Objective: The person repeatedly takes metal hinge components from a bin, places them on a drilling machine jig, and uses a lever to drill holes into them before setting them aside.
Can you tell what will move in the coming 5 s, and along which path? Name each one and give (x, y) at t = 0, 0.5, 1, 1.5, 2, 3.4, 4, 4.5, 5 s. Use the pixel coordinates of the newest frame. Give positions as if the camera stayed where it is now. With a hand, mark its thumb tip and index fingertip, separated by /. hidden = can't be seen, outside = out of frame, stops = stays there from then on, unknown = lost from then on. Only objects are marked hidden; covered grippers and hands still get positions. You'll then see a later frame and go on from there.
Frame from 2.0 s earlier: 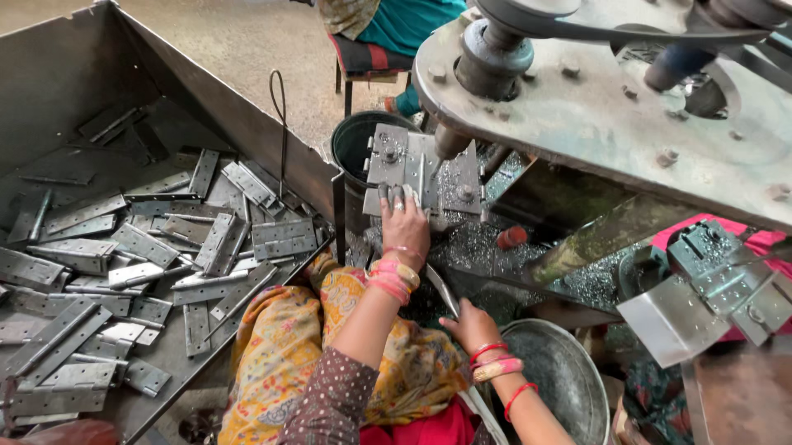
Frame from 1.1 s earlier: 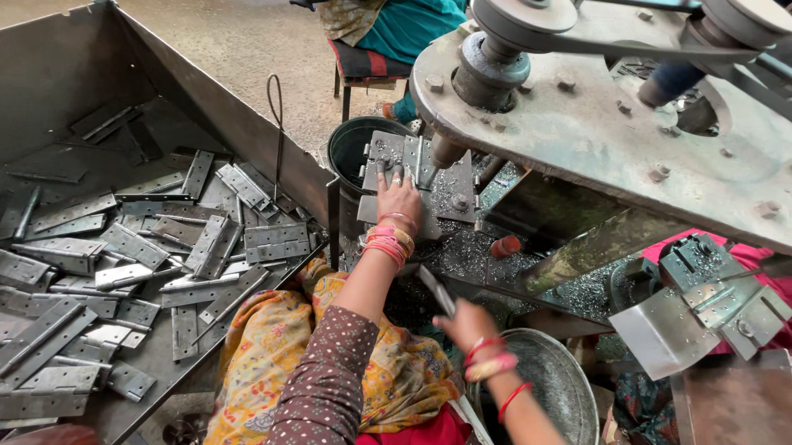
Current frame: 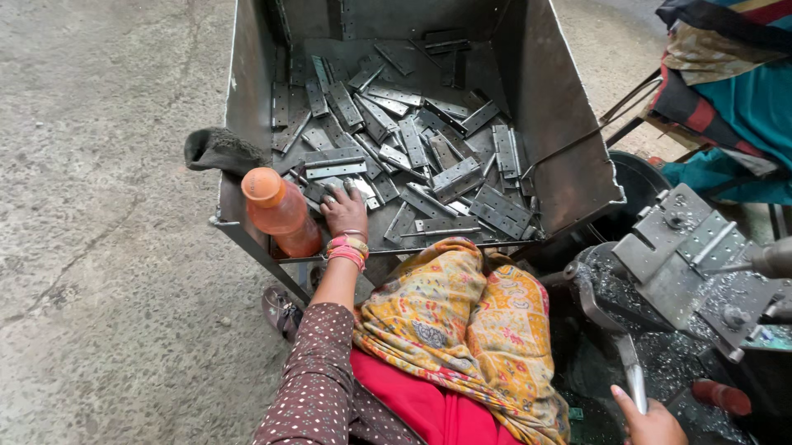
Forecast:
metal drill lever handle: (629, 358) (613, 360) (599, 362) (610, 361) (612, 362) (610, 365) (607, 365) stops
steel hinge: (327, 192) (506, 181) (557, 234) (515, 226) (487, 200) (543, 202) (549, 189) (592, 225) (683, 299)
left hand: (351, 195)/(348, 183) (510, 187)/(502, 170) (532, 220)/(529, 210) (483, 215)/(482, 206) (458, 191)/(456, 185) (511, 179)/(511, 175) (528, 174)/(521, 171) (549, 212)/(549, 202) (636, 295)/(628, 256)
right hand: (614, 391)/(626, 418) (598, 383)/(609, 407) (583, 383)/(595, 404) (592, 384)/(603, 409) (594, 385)/(605, 410) (591, 391)/(606, 414) (589, 389)/(606, 410) (584, 387)/(601, 407) (579, 383)/(599, 403)

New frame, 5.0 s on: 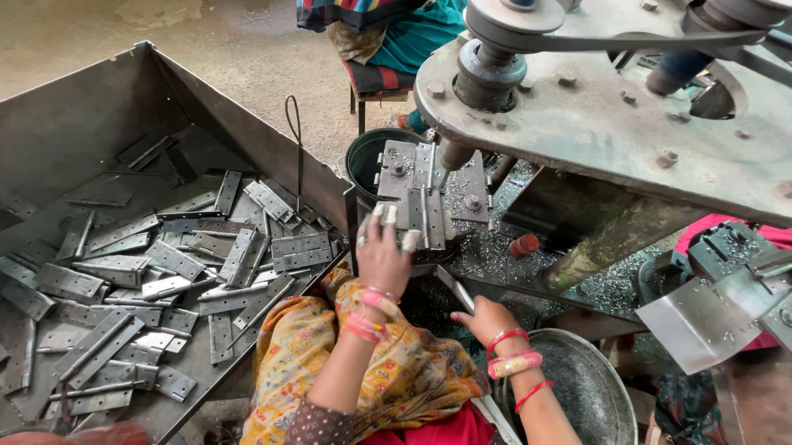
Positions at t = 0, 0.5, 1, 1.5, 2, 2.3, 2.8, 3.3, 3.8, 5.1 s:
steel hinge: (424, 219) (429, 217) (429, 208) (430, 203) (428, 190) (428, 191) (430, 180) (426, 157) (434, 233) (428, 205)
left hand: (414, 233)/(390, 211) (431, 246)/(423, 230) (427, 232)/(423, 220) (427, 233)/(423, 221) (427, 212)/(420, 202) (430, 219)/(422, 205) (427, 213)/(424, 207) (421, 195)/(420, 191) (431, 264)/(431, 242) (425, 231)/(420, 214)
right hand: (453, 314)/(477, 312) (451, 308)/(476, 306) (451, 310)/(477, 305) (454, 332)/(477, 328) (454, 320)/(478, 317) (455, 307)/(479, 305) (454, 321)/(479, 311) (452, 322)/(475, 319) (470, 258)/(501, 245) (454, 293)/(481, 269)

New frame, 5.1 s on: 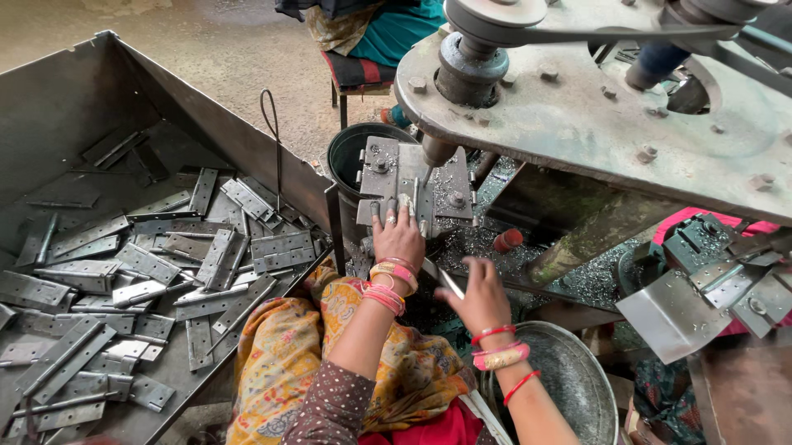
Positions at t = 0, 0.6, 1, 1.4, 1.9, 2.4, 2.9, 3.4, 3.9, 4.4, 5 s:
steel hinge: (416, 203) (415, 186) (415, 188) (416, 173) (413, 160) (411, 152) stops
steel hinge: (282, 251) (282, 251) (282, 251) (282, 251) (282, 251) (282, 251) (278, 228) (289, 207) (418, 221) (416, 196) (416, 176)
left hand: (413, 229)/(407, 212) (415, 211)/(406, 198) (413, 222)/(408, 210) (416, 213)/(413, 206) (414, 193)/(410, 185) (294, 244)/(294, 224) (294, 246)/(296, 236) (288, 228)/(282, 205) (425, 252)/(409, 230) (410, 225)/(406, 216) (412, 212)/(408, 205)
right hand: (443, 291)/(470, 267) (443, 303)/(464, 292) (442, 314)/(466, 303) (438, 324)/(462, 317) (444, 313)/(465, 314) (448, 300)/(474, 310) (447, 298)/(470, 299) (447, 308)/(469, 311) (442, 309)/(464, 306) (438, 321)/(459, 321) (441, 307)/(465, 307)

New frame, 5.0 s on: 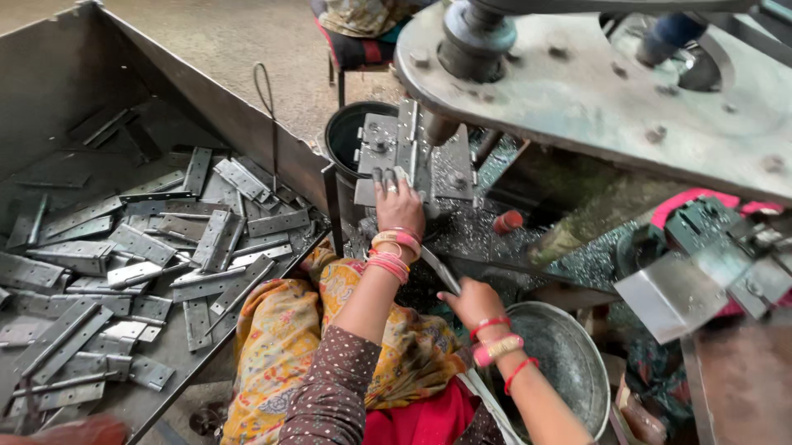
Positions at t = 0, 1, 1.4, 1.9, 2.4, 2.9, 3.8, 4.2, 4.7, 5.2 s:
metal drill lever handle: (438, 268) (436, 271) (440, 267) (438, 280) (449, 271) (449, 271) (438, 277) (435, 285) (434, 287) (437, 268)
steel hinge: (413, 167) (411, 165) (415, 164) (414, 159) (425, 222) (415, 205) (415, 196) (415, 192) (411, 179) (416, 164)
left hand: (410, 203)/(405, 196) (413, 195)/(405, 186) (412, 195)/(407, 184) (406, 184)/(402, 180) (421, 245)/(422, 229) (419, 217)/(408, 194) (415, 222)/(407, 211) (411, 224)/(407, 217) (415, 203)/(404, 195) (415, 197)/(411, 193)
right hand: (438, 300)/(462, 299) (438, 302)/(462, 301) (443, 292)/(467, 295) (439, 305)/(463, 306) (461, 254)/(490, 241) (456, 260)/(481, 245) (440, 310)/(462, 294) (442, 316)/(460, 311) (439, 312)/(460, 305) (438, 299)/(460, 295)

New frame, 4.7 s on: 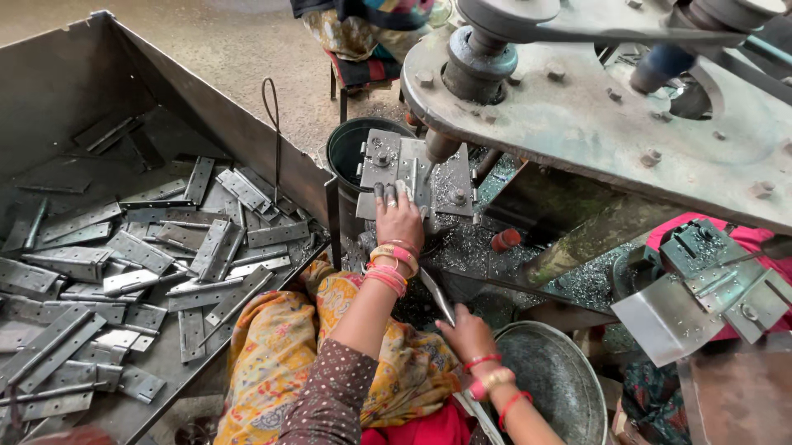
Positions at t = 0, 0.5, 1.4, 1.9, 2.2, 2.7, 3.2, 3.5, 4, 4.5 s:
metal drill lever handle: (434, 292) (437, 272) (441, 286) (442, 268) (441, 269) (444, 279) (441, 281) (441, 274) (443, 274) (448, 277)
steel hinge: (415, 183) (420, 168) (420, 152) stops
steel hinge: (217, 250) (217, 250) (217, 250) (218, 228) (222, 230) (319, 179) (420, 218) (420, 201) stops
left hand: (417, 207)/(407, 199) (417, 202)/(414, 198) (407, 204)/(404, 198) (227, 242)/(196, 228) (234, 241)/(222, 239) (320, 204)/(311, 198) (431, 247)/(404, 221) (414, 224)/(410, 210) (429, 219)/(417, 208) (428, 222)/(415, 213)
right hand: (437, 317)/(459, 311) (437, 304)/(459, 301) (443, 314)/(465, 315) (454, 295)/(478, 307) (454, 297)/(478, 308) (447, 303)/(470, 308) (440, 307)/(462, 309) (439, 297)/(464, 301) (442, 300)/(468, 303) (445, 302)/(470, 301)

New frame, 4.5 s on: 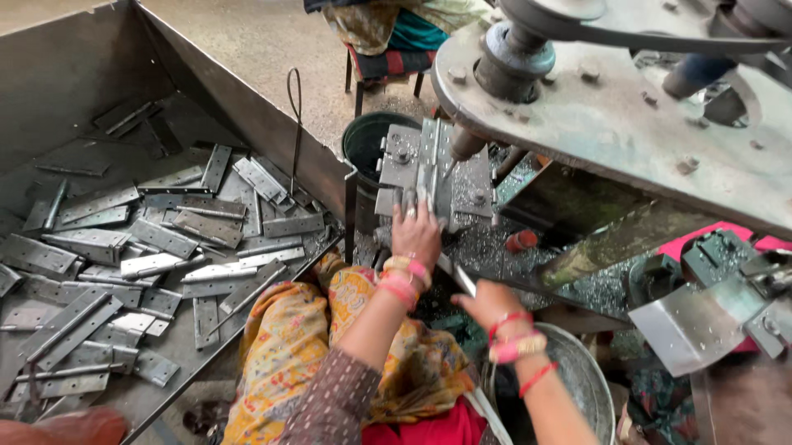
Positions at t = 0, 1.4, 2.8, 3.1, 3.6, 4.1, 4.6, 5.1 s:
metal drill lever handle: (458, 274) (451, 296) (453, 274) (453, 274) (453, 274) (453, 274) (453, 274) (449, 279)
steel hinge: (432, 192) (432, 158) (412, 188) (405, 187) (401, 184) (405, 189) (433, 203) (432, 199)
left hand: (440, 218)/(426, 209) (425, 183)/(421, 177) (421, 211)/(397, 188) (403, 196)/(390, 169) (389, 194)/(389, 183) (389, 210)/(383, 186) (427, 229)/(421, 217) (424, 228)/(421, 218)
right hand: (455, 299)/(479, 298) (447, 323)/(470, 323) (466, 267)/(491, 254) (467, 269)/(491, 256) (467, 269)/(490, 256) (466, 270)/(486, 259) (465, 270)/(486, 260) (448, 310)/(470, 298)

